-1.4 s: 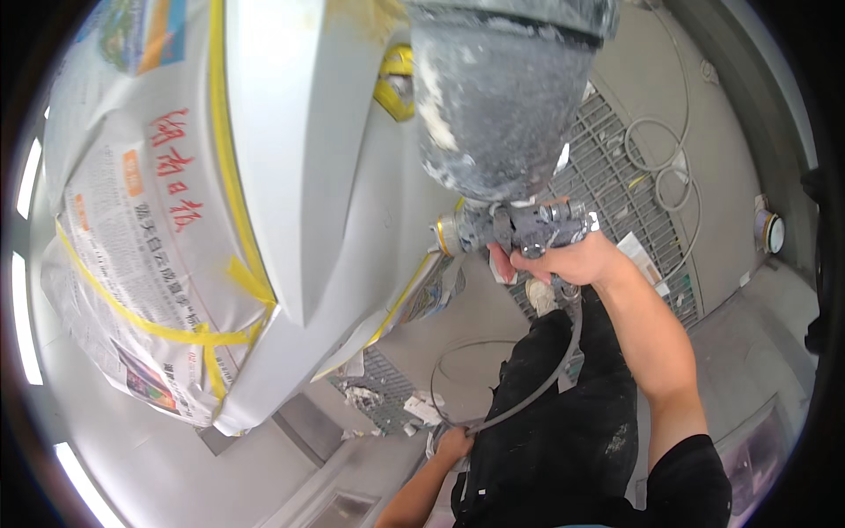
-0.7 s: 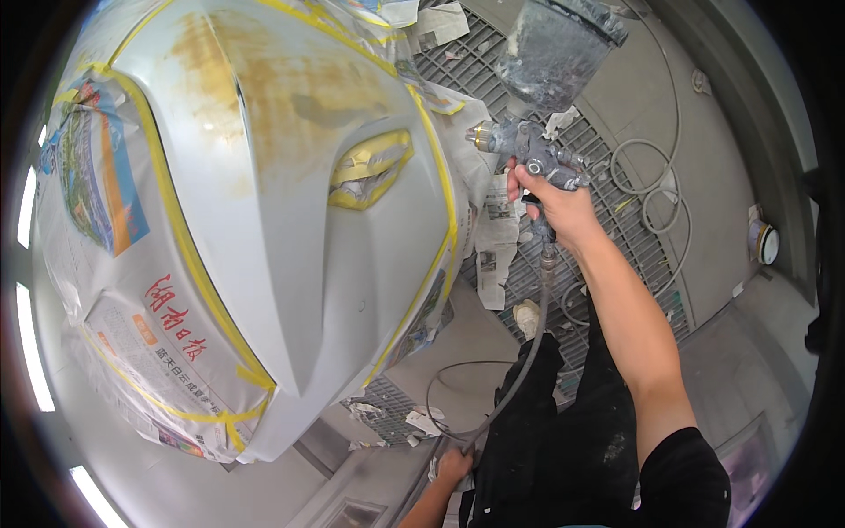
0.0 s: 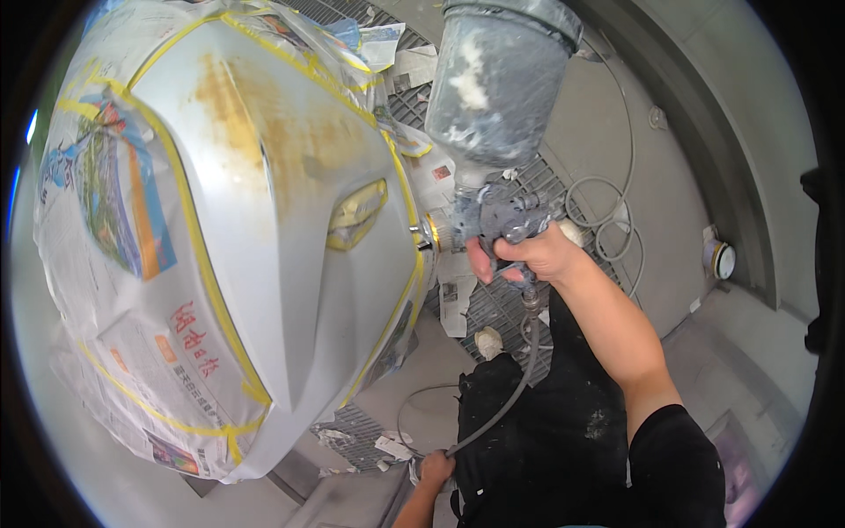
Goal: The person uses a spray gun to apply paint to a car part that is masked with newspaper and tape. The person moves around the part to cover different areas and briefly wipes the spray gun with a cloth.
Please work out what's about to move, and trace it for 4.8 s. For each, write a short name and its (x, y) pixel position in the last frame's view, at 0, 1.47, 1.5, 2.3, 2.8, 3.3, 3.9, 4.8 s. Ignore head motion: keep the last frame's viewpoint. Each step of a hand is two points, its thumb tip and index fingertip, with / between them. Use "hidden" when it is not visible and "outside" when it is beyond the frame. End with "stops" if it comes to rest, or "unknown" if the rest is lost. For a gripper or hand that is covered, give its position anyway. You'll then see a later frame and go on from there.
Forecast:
grey spray gun with paint cup: (488, 191) (437, 85) (435, 84) (402, 41) outside (307, 109) outside (467, 161)
grey air hose: (510, 403) (587, 289) (587, 291) (619, 223) (614, 131) (701, 295) (587, 208) (557, 300)
grey wiping cloth: (415, 470) (552, 453) (552, 453) (553, 402) (630, 336) (568, 411) (601, 379) (570, 410)
left hand: (452, 456)/(443, 457) (582, 415)/(577, 423) (581, 416)/(577, 423) (586, 344)/(579, 366) (631, 290)/(618, 327) (628, 360)/(611, 385) (587, 353)/(575, 382) (563, 391)/(549, 416)
right hand: (493, 248)/(471, 241) (443, 108)/(446, 114) (442, 108)/(446, 113) (443, 80)/(433, 79) outside (395, 124)/(402, 132) outside (470, 183)/(468, 183)

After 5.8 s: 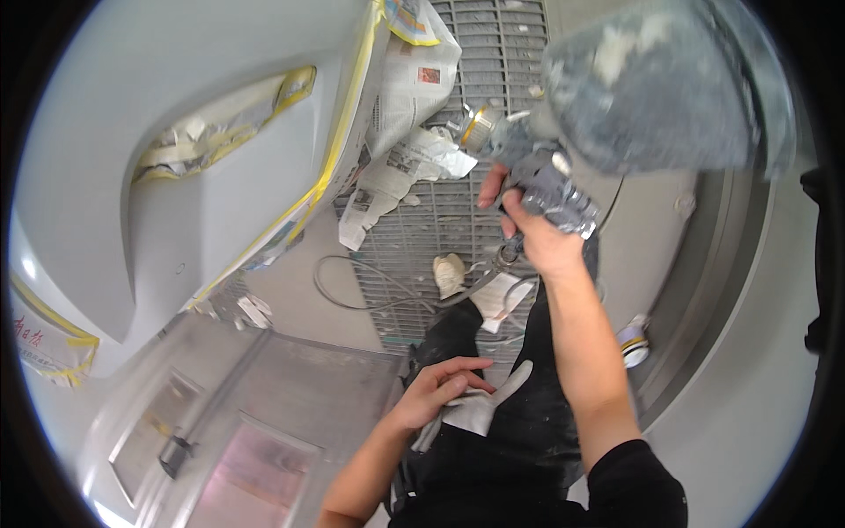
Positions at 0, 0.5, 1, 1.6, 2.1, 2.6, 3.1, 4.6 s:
grey spray gun with paint cup: (548, 152) (531, 87) (542, 94) (485, 109) (476, 111) (506, 114) (472, 121) (536, 99)
grey air hose: (465, 293) (395, 246) (401, 316) (405, 349) (405, 350) (402, 335) (398, 333) (521, 238)
grey wiping cloth: (471, 409) (574, 265) (557, 224) (528, 215) (524, 219) (532, 222) (527, 253) (501, 236)
left hand: (468, 375)/(489, 360) (538, 239)/(561, 232) (519, 191)/(552, 196) (484, 194)/(513, 185) (476, 200)/(495, 191) (480, 200)/(509, 193) (486, 227)/(536, 241) (454, 231)/(482, 206)
right hand: (491, 191)/(486, 173) (504, 135)/(493, 128) (526, 148)/(520, 122) (479, 150)/(477, 133) (476, 150)/(475, 136) (505, 144)/(501, 123) (472, 151)/(473, 133) (528, 137)/(522, 105)

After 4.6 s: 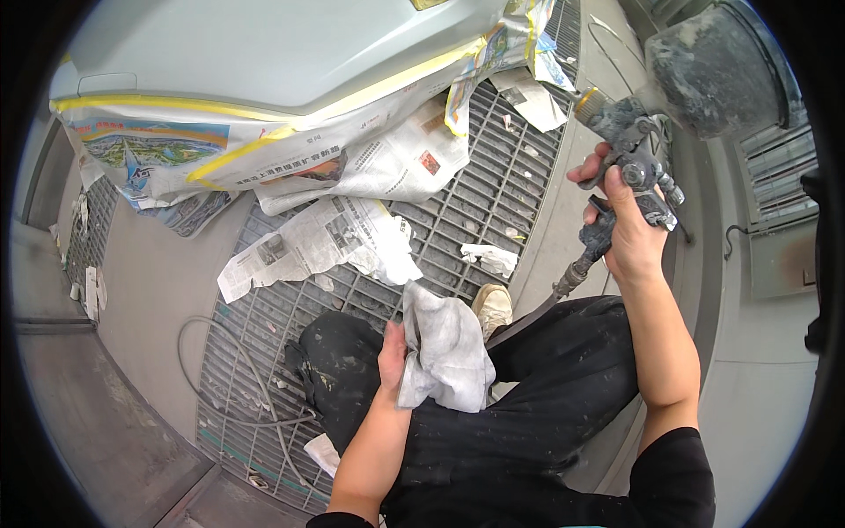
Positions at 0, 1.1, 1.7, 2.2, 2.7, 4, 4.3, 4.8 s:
grey spray gun with paint cup: (634, 129) (611, 129) (620, 128) (621, 130) (621, 128) (608, 136) stops
grey air hose: (522, 325) (539, 338) (528, 347) (529, 346) (529, 349) stops
left hand: (386, 319)/(435, 303) (398, 317)/(439, 304) (419, 311)/(453, 302) (424, 310)/(451, 301) (426, 310)/(455, 305) (411, 312)/(444, 304) stops
right hand: (613, 164)/(601, 148) (591, 167)/(583, 158) (595, 169)/(591, 161) (600, 168)/(595, 160) (603, 166)/(597, 158) (591, 168)/(584, 163) stops

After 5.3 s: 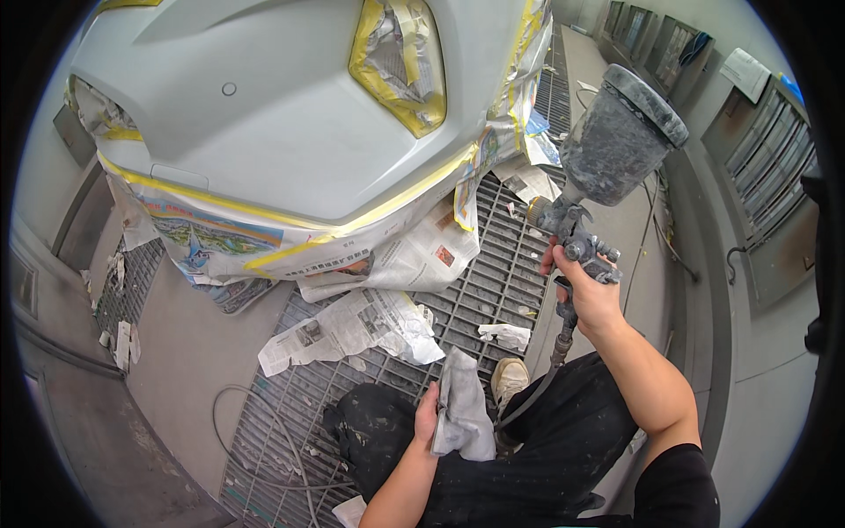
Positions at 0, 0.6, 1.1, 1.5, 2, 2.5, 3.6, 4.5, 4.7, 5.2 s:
grey spray gun with paint cup: (570, 215) (564, 214) (566, 215) (565, 215) (564, 215) (566, 215) (572, 208) (568, 205) (565, 203) (553, 203)
grey air hose: (531, 399) (529, 400) (531, 400) (530, 399) (532, 400) (533, 399) (535, 396) (521, 391) (521, 382) (516, 391)
grey wiping cloth: (462, 409) (462, 409) (462, 409) (462, 408) (462, 408) (463, 408) (452, 408) (472, 444) (472, 432) (469, 440)
right hand: (556, 248)/(552, 242) (550, 248)/(549, 243) (551, 249)/(549, 245) (551, 249)/(548, 243) (553, 250)/(551, 246) (554, 249)/(550, 242) (556, 239)/(552, 236) (552, 238)/(549, 232) (550, 239)/(546, 232) (540, 235)/(536, 228)

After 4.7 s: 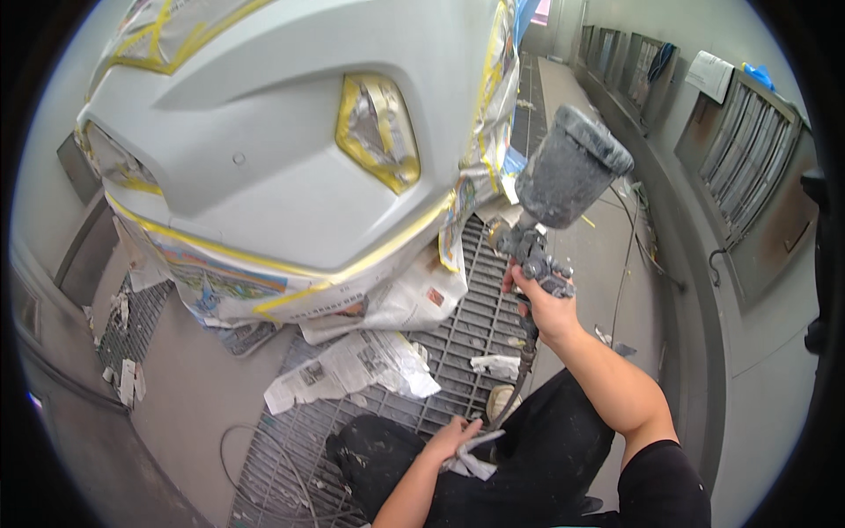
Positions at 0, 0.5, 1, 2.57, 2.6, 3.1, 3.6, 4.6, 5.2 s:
grey spray gun with paint cup: (526, 238) (515, 239) (494, 230) (488, 238) (492, 237) (511, 226) (481, 247) (531, 251) (602, 65)
grey air hose: (508, 403) (505, 412) (494, 387) (481, 381) (481, 381) (476, 380) (481, 384) (497, 387) hidden
grey wiping cloth: (471, 457) (470, 466) (472, 481) (472, 481) (472, 481) (463, 483) (459, 485) (495, 460) hidden
left hand: (484, 426)/(464, 423) (482, 457)/(472, 454) (474, 443)/(463, 449) (483, 452)/(470, 459) (483, 451)/(470, 458) (474, 452)/(462, 459) (476, 456)/(462, 461) (497, 429)/(486, 432) unknown
right hand: (514, 270)/(512, 265) (506, 268)/(503, 263) (483, 262)/(482, 258) (477, 268)/(473, 266) (482, 266)/(477, 261) (497, 250)/(495, 246) (470, 273)/(465, 271) (523, 275)/(516, 274) (628, 152)/(565, 195)

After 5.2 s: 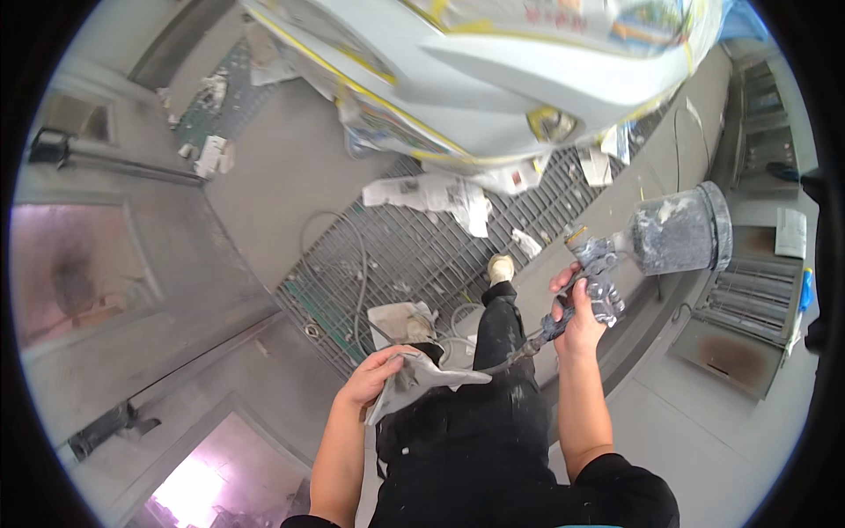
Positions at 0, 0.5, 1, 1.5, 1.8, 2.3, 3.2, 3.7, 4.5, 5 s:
grey spray gun with paint cup: (607, 253) outside hidden hidden outside hidden outside (172, 3) (198, 49) (205, 37)
grey air hose: (488, 371) (241, 259) (128, 113) (134, 61) (146, 53) (165, 5) outside (183, 8) (209, 52) (220, 51)
grey wiping cloth: (416, 380) (260, 325) (165, 196) (156, 118) (165, 98) (174, 51) outside (194, 9) (227, 33) (234, 48)
left hand: (402, 360)/(417, 358) (235, 276)/(266, 302) (158, 190)/(175, 170) (159, 99)/(170, 95) (167, 88)/(168, 94) (174, 41)/(173, 45) outside (200, 8)/(203, 7) (230, 29)/(234, 28) (240, 42)/(244, 40)
right hand: (580, 277)/(575, 265) (281, 70)/(325, 46) unknown

